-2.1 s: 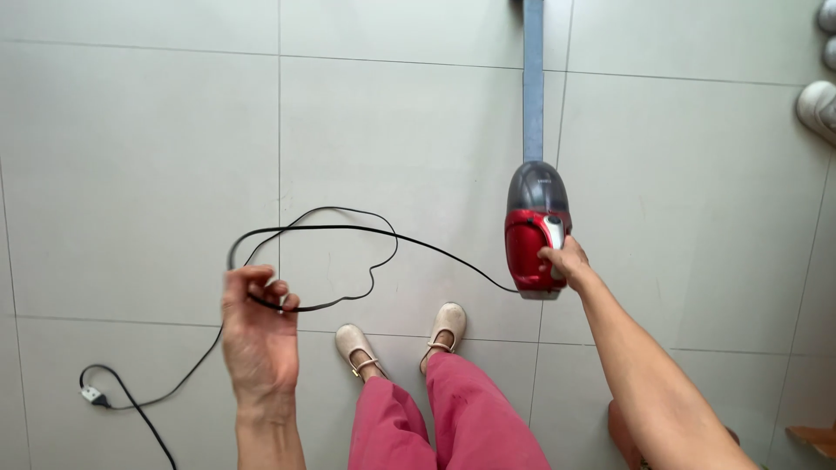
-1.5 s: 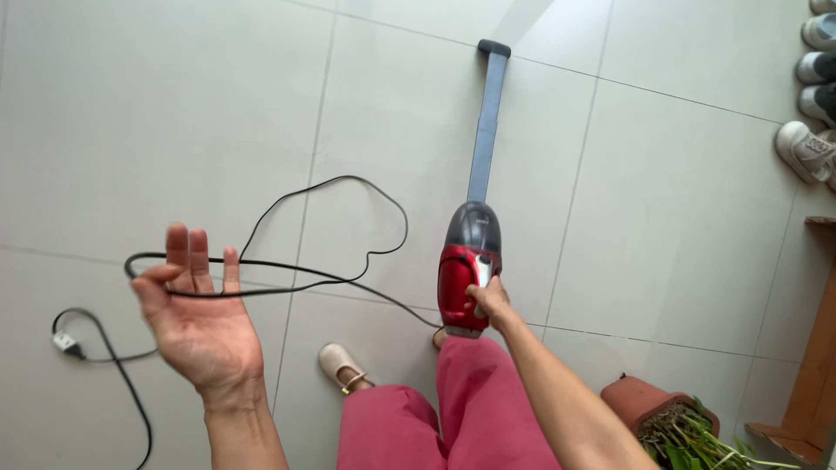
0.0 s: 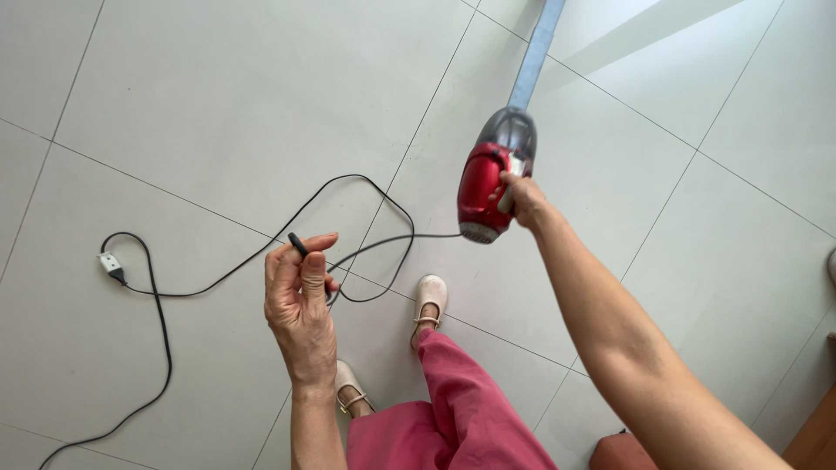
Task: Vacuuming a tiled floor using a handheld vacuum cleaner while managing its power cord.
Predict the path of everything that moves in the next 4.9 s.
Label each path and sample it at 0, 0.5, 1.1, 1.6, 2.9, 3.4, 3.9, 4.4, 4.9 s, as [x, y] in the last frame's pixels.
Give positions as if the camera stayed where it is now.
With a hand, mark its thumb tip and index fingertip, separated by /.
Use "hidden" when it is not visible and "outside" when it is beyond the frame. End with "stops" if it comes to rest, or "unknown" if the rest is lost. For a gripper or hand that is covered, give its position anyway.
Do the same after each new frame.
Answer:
red handheld vacuum cleaner: [498, 159] [457, 246] [393, 293] [451, 195] [372, 341] [448, 286] [474, 290] [460, 306] [438, 364]
black power cord: [333, 269] [359, 244] [330, 154] [359, 155] [318, 205] [399, 262] [406, 264] [421, 243] [433, 257]
left hand: [314, 251]/[330, 243] [344, 183]/[352, 177] [349, 163]/[353, 156] [377, 168]/[379, 155] [338, 217]/[341, 208] [413, 282]/[418, 273] [422, 284]/[421, 275] [435, 260]/[418, 252] [448, 273]/[443, 245]
right hand: [505, 170]/[500, 178] [454, 262]/[454, 272] [403, 302]/[392, 320] [478, 191]/[457, 207] [390, 344]/[362, 373] [470, 290]/[444, 304] [496, 291]/[474, 305] [480, 305]/[459, 320] [450, 371]/[432, 395]

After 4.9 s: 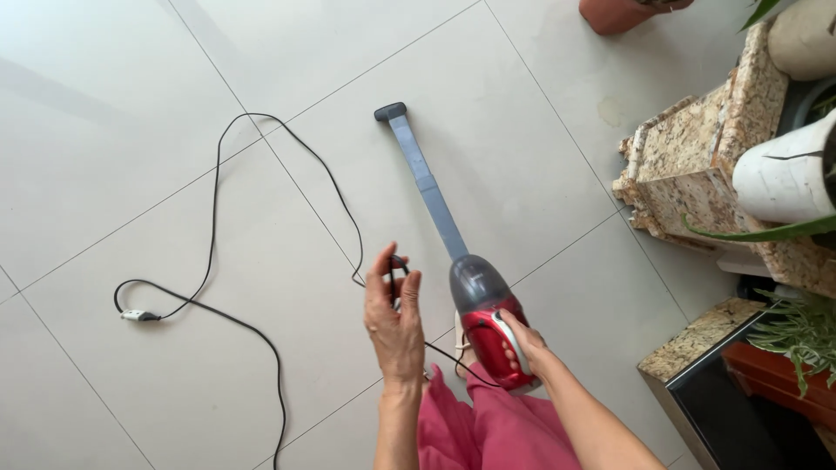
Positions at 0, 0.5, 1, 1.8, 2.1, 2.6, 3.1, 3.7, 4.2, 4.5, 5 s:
red handheld vacuum cleaner: [489, 311] [469, 250] [474, 198] [521, 295] [537, 317] [538, 241] [520, 218] [511, 318] [507, 333] [498, 270] [479, 205]
black power cord: [393, 266] [391, 250] [338, 252] [421, 198] [462, 214] [460, 224] [393, 233] [419, 236] [419, 238] [390, 243] [369, 244]
left hand: [416, 270]/[395, 246] [406, 252]/[391, 233] [357, 243]/[338, 237] [435, 184]/[428, 193] [453, 194]/[461, 205] [440, 196]/[437, 215] [398, 207]/[406, 224] [436, 219]/[440, 223] [437, 221]/[440, 230] [403, 220]/[408, 229] [345, 232]/[359, 236]
right hand: [502, 310]/[503, 338] [479, 250]/[474, 276] [486, 186]/[483, 211] [538, 293]/[538, 325] [558, 321]/[557, 353] [558, 238]/[550, 267] [545, 212]/[532, 240] [532, 316]/[521, 347] [522, 332]/[513, 363] [517, 269]/[506, 298] [504, 201]/[487, 225]

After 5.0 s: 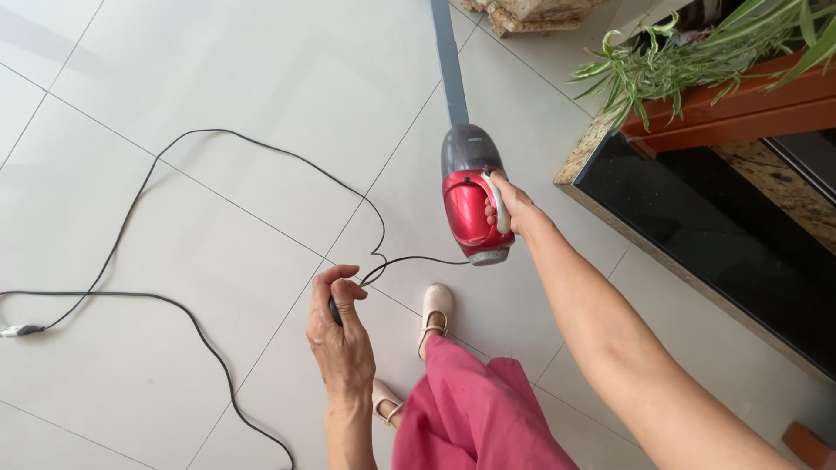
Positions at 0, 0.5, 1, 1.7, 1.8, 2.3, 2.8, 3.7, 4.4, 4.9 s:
red handheld vacuum cleaner: [472, 181] [516, 272] [526, 315] [545, 237] [543, 241] [463, 300] [401, 360] [474, 299] [401, 376] [401, 352]
black power cord: [366, 278] [412, 310] [451, 337] [429, 377] [425, 389] [346, 390] outside outside outside outside
left hand: [336, 276]/[354, 272] [395, 282]/[408, 279] [471, 313]/[474, 311] [442, 353]/[447, 342] [436, 363]/[442, 346] [336, 385]/[330, 349] outside/[208, 427] outside outside outside
right hand: [495, 170]/[486, 199] [537, 268]/[528, 292] [546, 318]/[530, 337] [579, 239]/[557, 244] [576, 242]/[552, 248] [488, 295]/[469, 310] [419, 347]/[403, 369] [499, 277]/[491, 293] [414, 345]/[410, 375] [411, 321]/[407, 348]

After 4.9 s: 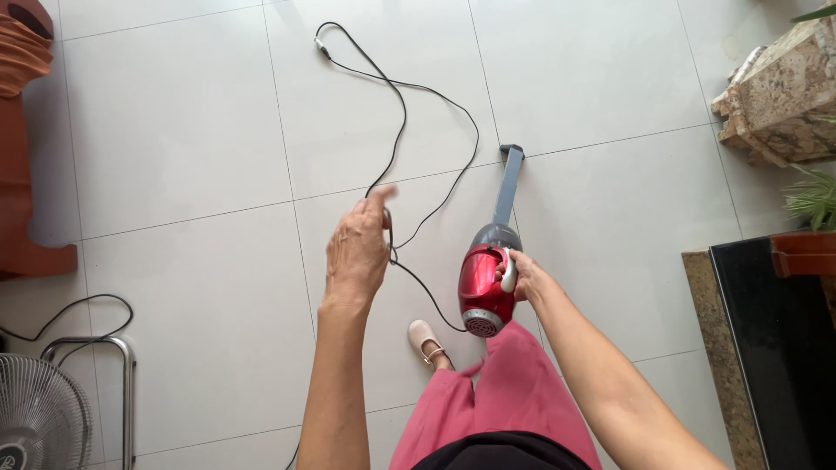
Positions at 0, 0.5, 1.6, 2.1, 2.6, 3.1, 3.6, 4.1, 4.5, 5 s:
red handheld vacuum cleaner: [490, 264] [512, 253] [563, 285] [550, 290] [558, 268] [569, 259] [559, 227] [551, 208] [544, 198] [540, 188]
black power cord: [391, 235] [389, 212] [435, 170] [431, 140] [427, 131] [423, 153] [415, 162] [385, 155] [380, 151] [365, 152]
left hand: [369, 222]/[388, 192] [382, 232]/[391, 181] [420, 182]/[439, 163] [419, 150]/[430, 136] [411, 143]/[426, 131] [406, 165]/[420, 150] [406, 176]/[410, 153] [373, 177]/[378, 153] [370, 176]/[372, 149] [368, 179]/[366, 152]
right hand: [511, 248]/[500, 261] [527, 240]/[517, 251] [570, 276]/[570, 291] [565, 275]/[564, 292] [566, 251]/[563, 265] [579, 241]/[580, 257] [561, 212]/[571, 223] [563, 208]/[575, 196] [556, 200]/[565, 189] [554, 191]/[558, 158]

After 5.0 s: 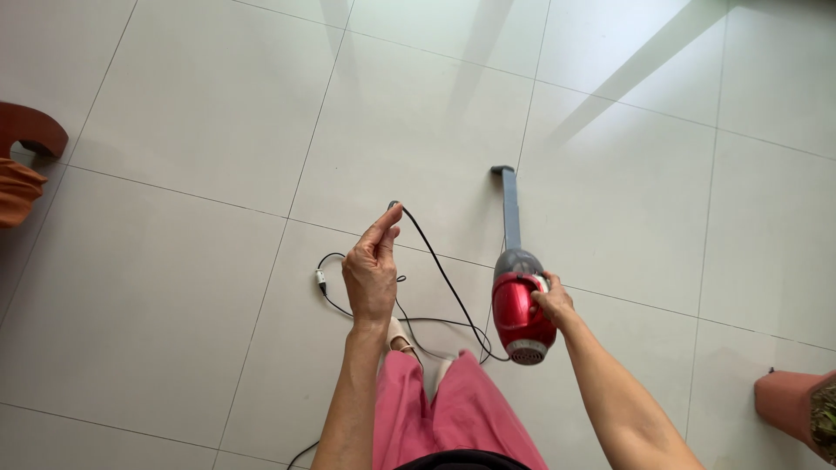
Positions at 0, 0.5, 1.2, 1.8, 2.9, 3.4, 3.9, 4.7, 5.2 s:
red handheld vacuum cleaner: [522, 291] [510, 283] [524, 271] [527, 284] [521, 368] [510, 386] [510, 339] [550, 334] [557, 388]
black power cord: [396, 205] [375, 204] [404, 195] [428, 188] [523, 177] [533, 187] [502, 163] [559, 192] [636, 231]
left hand: [390, 227]/[396, 206] [376, 233]/[382, 214] [404, 226]/[408, 208] [427, 211]/[434, 192] [508, 191]/[525, 179] [514, 196]/[532, 187] [485, 177]/[502, 165] [540, 213]/[556, 203] [615, 241]/[634, 237]
right hand: [534, 298]/[544, 270] [523, 290]/[538, 266] [530, 281]/[555, 269] [537, 291]/[554, 273] [521, 382]/[540, 379] [509, 404]/[527, 395] [509, 356]/[528, 347] [542, 342]/[569, 346] [550, 400]/[569, 402]

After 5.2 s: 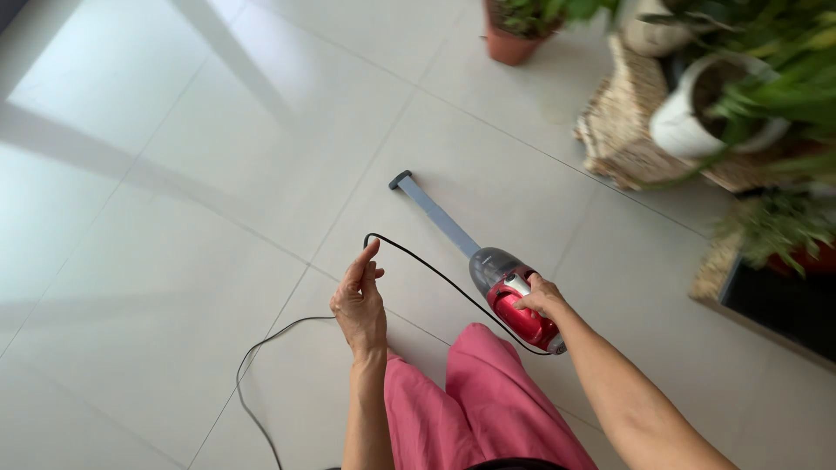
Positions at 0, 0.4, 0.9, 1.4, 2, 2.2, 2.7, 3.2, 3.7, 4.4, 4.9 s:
red handheld vacuum cleaner: [511, 290] [546, 310] [519, 286] [499, 302] [546, 281] [558, 261] [504, 271] [420, 315] [424, 315] [492, 242] [539, 274]
black power cord: [370, 236] [408, 227] [390, 211] [369, 216] [429, 218] [433, 221] [352, 255] [253, 318] [272, 307] [331, 261] [347, 211]
left hand: [370, 262]/[374, 241] [401, 254]/[411, 232] [387, 246]/[398, 227] [372, 252]/[381, 233] [425, 254]/[433, 238] [426, 260]/[435, 245] [351, 300]/[356, 280] [262, 350]/[265, 333] [278, 335]/[283, 317] [331, 285]/[335, 269] [338, 230]/[345, 209]
right hand: [516, 307]/[528, 283] [548, 323]/[565, 307] [519, 286]/[525, 289] [503, 300]/[507, 305] [549, 281]/[554, 287] [561, 259]/[567, 262] [509, 267]/[514, 270] [414, 311]/[418, 311] [416, 313]/[419, 315] [488, 244]/[499, 242] [540, 281]/[549, 274]

